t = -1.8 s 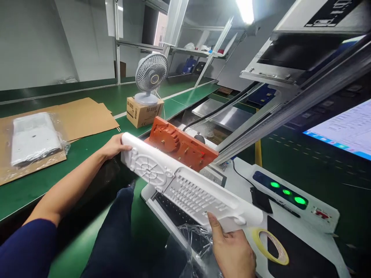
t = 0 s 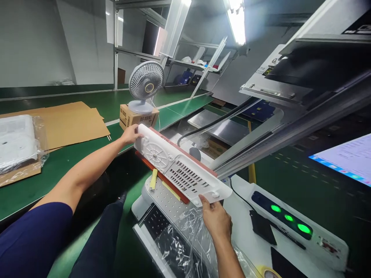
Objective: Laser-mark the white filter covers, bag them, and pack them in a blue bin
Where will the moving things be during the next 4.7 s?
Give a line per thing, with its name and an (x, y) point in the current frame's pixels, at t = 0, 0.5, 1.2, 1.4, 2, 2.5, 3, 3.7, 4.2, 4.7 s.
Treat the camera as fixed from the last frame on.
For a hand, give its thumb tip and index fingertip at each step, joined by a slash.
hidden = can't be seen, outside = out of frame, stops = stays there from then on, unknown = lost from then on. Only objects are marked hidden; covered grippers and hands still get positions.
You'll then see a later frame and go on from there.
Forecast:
clear plastic bag: (191, 243) (191, 243) (191, 243) (191, 243) (191, 243) (191, 243) outside outside outside (89, 245)
left hand: (144, 136)/(140, 131) (154, 142)/(157, 129) (165, 150)/(165, 136) (165, 150)/(165, 136) (164, 150)/(165, 136) (164, 150)/(165, 135) (173, 247)/(180, 243) outside unknown
right hand: (203, 194)/(203, 200) (203, 194)/(207, 200) (204, 194)/(205, 199) (204, 194)/(205, 198) (204, 193)/(206, 196) (203, 195)/(206, 195) outside outside outside outside

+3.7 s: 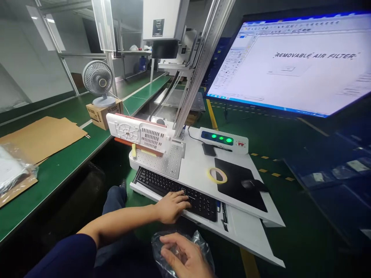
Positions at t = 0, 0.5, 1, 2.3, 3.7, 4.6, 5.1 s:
clear plastic bag: (181, 251) (157, 240) (102, 202) (128, 224) (121, 220) (128, 227) (126, 222)
right hand: (161, 248)/(159, 242) (138, 228)/(132, 230) (89, 199)/(80, 202) (129, 197)/(131, 209) (135, 213)/(132, 203) (140, 202)/(139, 202) (148, 208)/(140, 203)

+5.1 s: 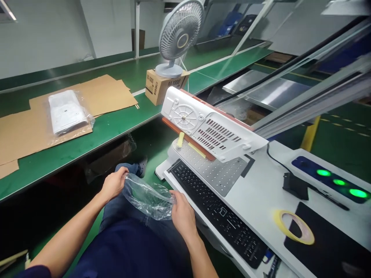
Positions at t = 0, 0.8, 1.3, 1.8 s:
clear plastic bag: (148, 197) (173, 188) (189, 191) (189, 193)
left hand: (125, 174)/(128, 173) (157, 156)/(160, 147) (176, 108)/(168, 101) (176, 109)/(169, 103)
right hand: (177, 202)/(169, 191) (213, 170)/(207, 183) (230, 153)/(233, 156) (230, 153)/(232, 158)

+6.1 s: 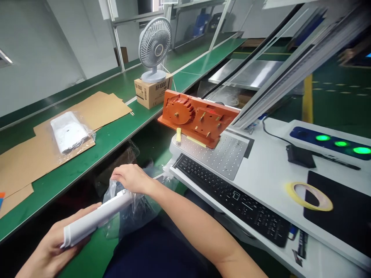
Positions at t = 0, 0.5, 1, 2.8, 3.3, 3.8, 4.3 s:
white filter cover: hidden (117, 205) (119, 181) (143, 133) (110, 126) (94, 113) hidden
clear plastic bag: (133, 205) (131, 197) (124, 180) (147, 129) (116, 129) (97, 114) hidden
right hand: (111, 178)/(112, 180) (84, 205)/(82, 206) (103, 188)/(104, 171) (153, 167)/(154, 153) unknown

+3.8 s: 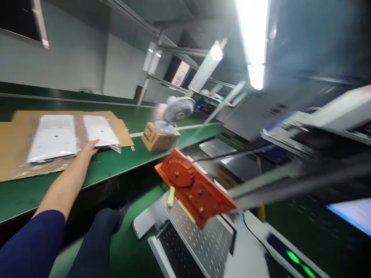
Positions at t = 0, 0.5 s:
left hand: (105, 136)/(99, 136) (124, 210)/(123, 205)

